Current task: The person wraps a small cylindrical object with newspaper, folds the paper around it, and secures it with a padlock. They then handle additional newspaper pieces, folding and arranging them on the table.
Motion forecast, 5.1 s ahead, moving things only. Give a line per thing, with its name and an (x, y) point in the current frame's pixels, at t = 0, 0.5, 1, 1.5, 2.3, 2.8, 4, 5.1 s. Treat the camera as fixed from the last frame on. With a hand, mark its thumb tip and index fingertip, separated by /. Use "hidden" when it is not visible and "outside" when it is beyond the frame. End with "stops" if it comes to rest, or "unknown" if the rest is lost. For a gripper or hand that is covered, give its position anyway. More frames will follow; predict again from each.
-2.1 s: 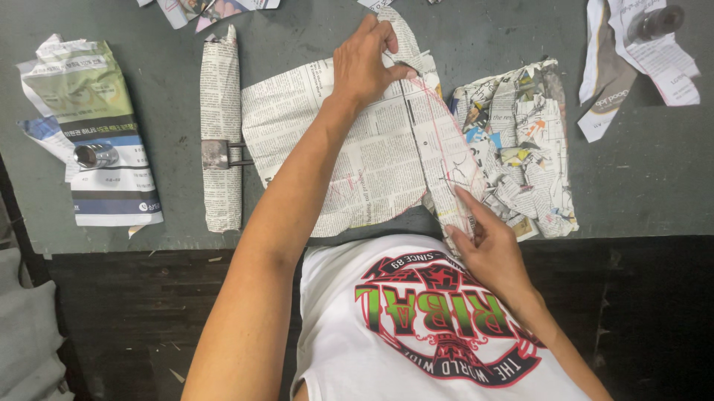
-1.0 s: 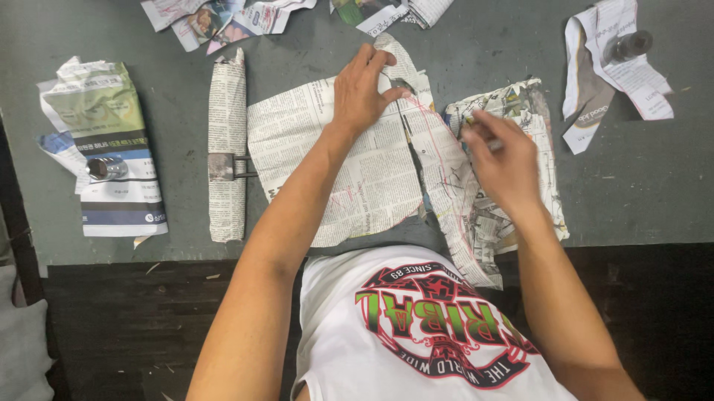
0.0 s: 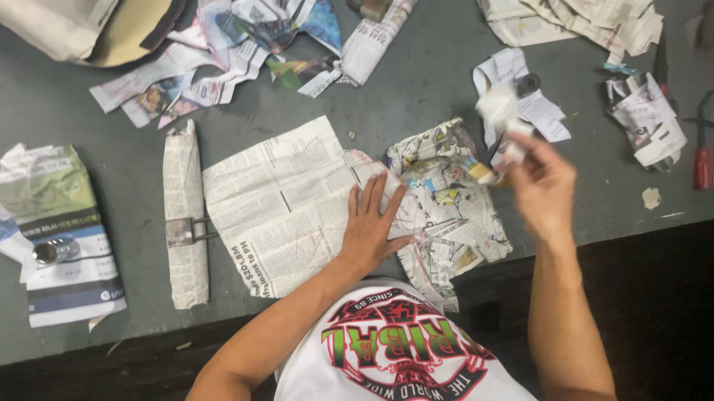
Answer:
large newspaper sheet: (288, 206) (288, 206) (288, 206) (295, 203) (301, 197) (304, 199) (344, 196) (420, 208)
stack of colourful newspaper pieces: (448, 200) (448, 200) (448, 200) (448, 200) (448, 200) (448, 200) (446, 198) (458, 172)
newspaper strip with red markings: (411, 217) (411, 217) (410, 222) (410, 226) (327, 209) (345, 207) stops
curved newspaper strip with yellow patch: (500, 134) (455, 178) (355, 136) (278, 173) stops
small tapered newspaper scrap: hidden (400, 192) (293, 190) (320, 167) stops
left hand: (414, 242)/(402, 185) (394, 201)/(390, 165) (270, 204)/(256, 194) (256, 229)/(211, 221) (266, 235)/(217, 221) (291, 228)/(218, 215) (300, 227)/(271, 194) (370, 202)/(353, 153)
right hand: (501, 156)/(508, 128) (490, 185)/(489, 167) (392, 176)/(386, 167) (388, 217)/(389, 182) (298, 222)/(292, 187) (352, 153)/(354, 108) (469, 210)/(479, 174) (484, 204)/(483, 189)

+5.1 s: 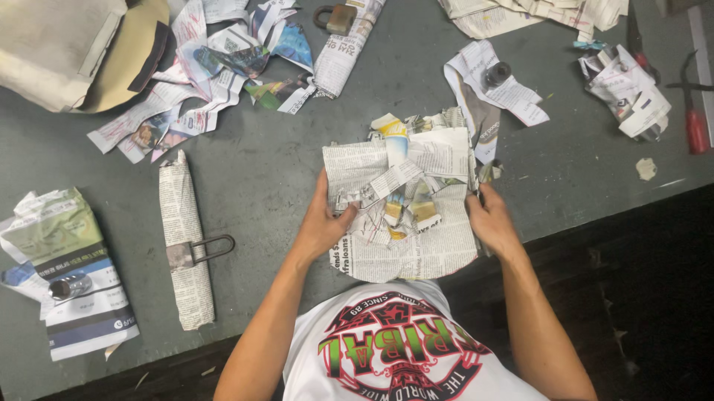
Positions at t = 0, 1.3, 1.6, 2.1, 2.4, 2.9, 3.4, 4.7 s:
large newspaper sheet: (402, 204) (404, 205) (424, 200) (432, 182) (421, 176) hidden hidden hidden
stack of colourful newspaper pieces: (441, 167) (443, 189) (427, 189) (426, 190) (426, 190) (405, 200) (365, 210) (346, 211)
left hand: (356, 205)/(335, 161) (346, 186)/(341, 155) (420, 199)/(427, 164) (449, 215)/(447, 169) (433, 216)/(441, 180) (438, 183)/(449, 155) (366, 191)/(354, 163) (321, 176)/(317, 159)
right hand: (470, 196)/(468, 182) (418, 220)/(409, 187) (449, 232)/(446, 188) (460, 208)/(482, 177) (436, 218)/(454, 185) (434, 216)/(430, 199) (455, 158)/(454, 143) (356, 224)/(347, 211)

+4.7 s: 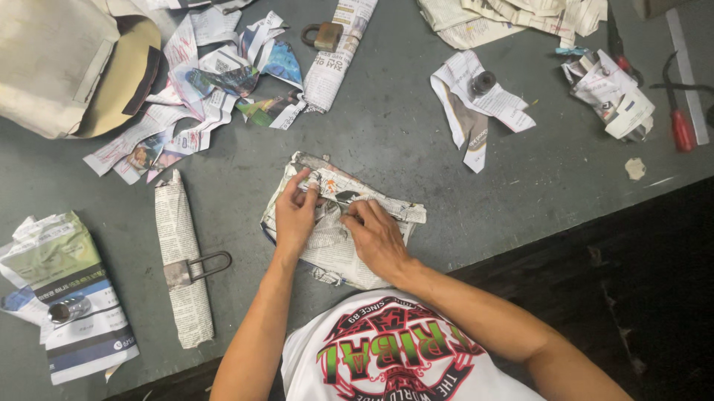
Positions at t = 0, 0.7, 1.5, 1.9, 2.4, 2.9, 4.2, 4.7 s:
stack of colourful newspaper pieces: (340, 223) (340, 227) (334, 229) (332, 235) (329, 226) (326, 223) (305, 230) (295, 234)
left hand: (314, 190)/(310, 174) (322, 237)/(311, 214) (326, 235)/(311, 214) (339, 241)/(328, 217) (374, 291)/(353, 244) (361, 279)/(353, 251) (313, 241)/(304, 213) (318, 231)/(315, 204)
right hand: (350, 235)/(340, 223) (386, 197)/(384, 185) (370, 232)/(349, 202) (355, 244)/(349, 221) (360, 228)/(359, 207) (357, 235)/(359, 210) (332, 289)/(316, 250) (327, 301)/(313, 261)

